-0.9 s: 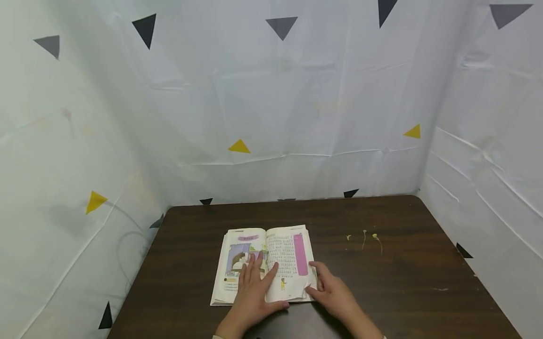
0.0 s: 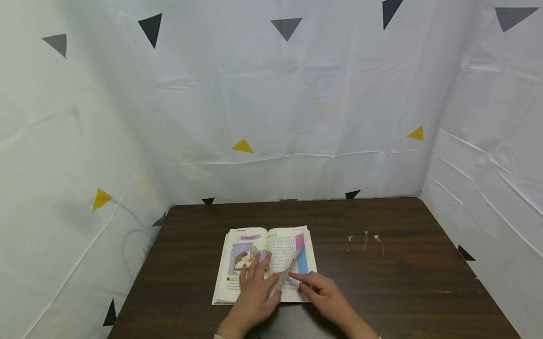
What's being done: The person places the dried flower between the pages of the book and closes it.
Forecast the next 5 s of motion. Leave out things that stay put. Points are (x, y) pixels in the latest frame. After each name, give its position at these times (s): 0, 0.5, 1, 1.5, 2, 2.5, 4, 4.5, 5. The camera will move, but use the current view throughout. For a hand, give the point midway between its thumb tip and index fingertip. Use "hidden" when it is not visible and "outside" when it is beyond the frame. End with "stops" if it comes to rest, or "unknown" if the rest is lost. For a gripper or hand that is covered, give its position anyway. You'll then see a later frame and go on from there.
left hand: (283, 279) (267, 265) (255, 264) (286, 272) (288, 280) stops
right hand: (296, 274) (297, 277) (297, 279) (298, 280) (298, 280) (299, 281) (383, 253) (381, 240) (378, 238)

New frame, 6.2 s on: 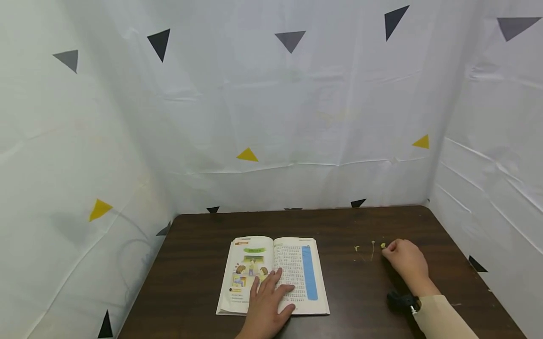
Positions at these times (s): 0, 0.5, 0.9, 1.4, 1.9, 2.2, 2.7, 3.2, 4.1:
dried yellow flower: (384, 247) (378, 241) (355, 251) (326, 255) (296, 259) (291, 260) (276, 267) stops
left hand: (295, 291) (296, 291) (295, 291) (295, 291) (295, 290) (286, 290) (283, 286) stops
right hand: (385, 250) (377, 244) (354, 251) (325, 257) (297, 261) (291, 262) (285, 264) (285, 269) (311, 288)

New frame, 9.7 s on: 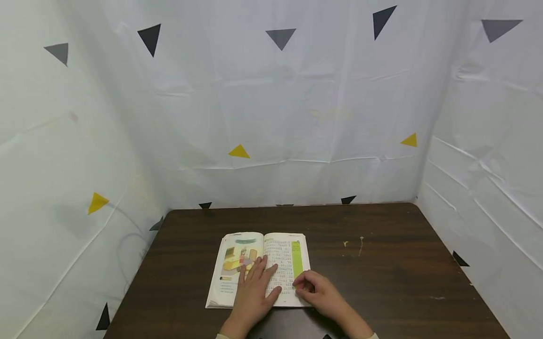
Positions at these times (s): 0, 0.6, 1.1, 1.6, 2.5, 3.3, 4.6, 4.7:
thin-stemmed dried flower: (361, 244) (361, 244) (361, 244) (366, 242) (366, 245) (362, 256) (283, 257) (279, 257)
right hand: (296, 283) (309, 284) (354, 255) (359, 255) (364, 255) (368, 266) unknown

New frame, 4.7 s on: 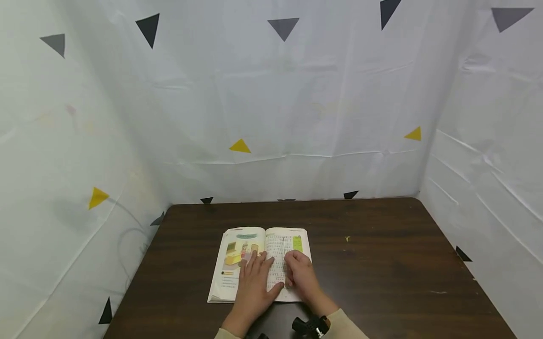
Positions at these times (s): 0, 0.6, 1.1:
thin-stemmed dried flower: (281, 252) (268, 258) (265, 257)
left hand: (279, 266) (270, 261) (272, 263)

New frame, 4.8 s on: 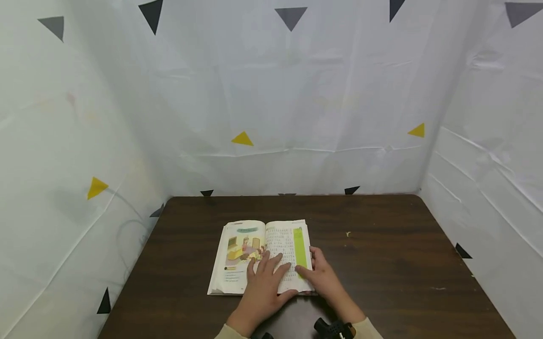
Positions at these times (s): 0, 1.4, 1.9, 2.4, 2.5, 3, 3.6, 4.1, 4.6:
left hand: (293, 270) (252, 255) (282, 264) (282, 263) (282, 265) stops
right hand: (300, 253) (298, 257) (296, 261) (295, 260) (296, 261) (296, 267) (316, 279) (352, 256) (352, 244)

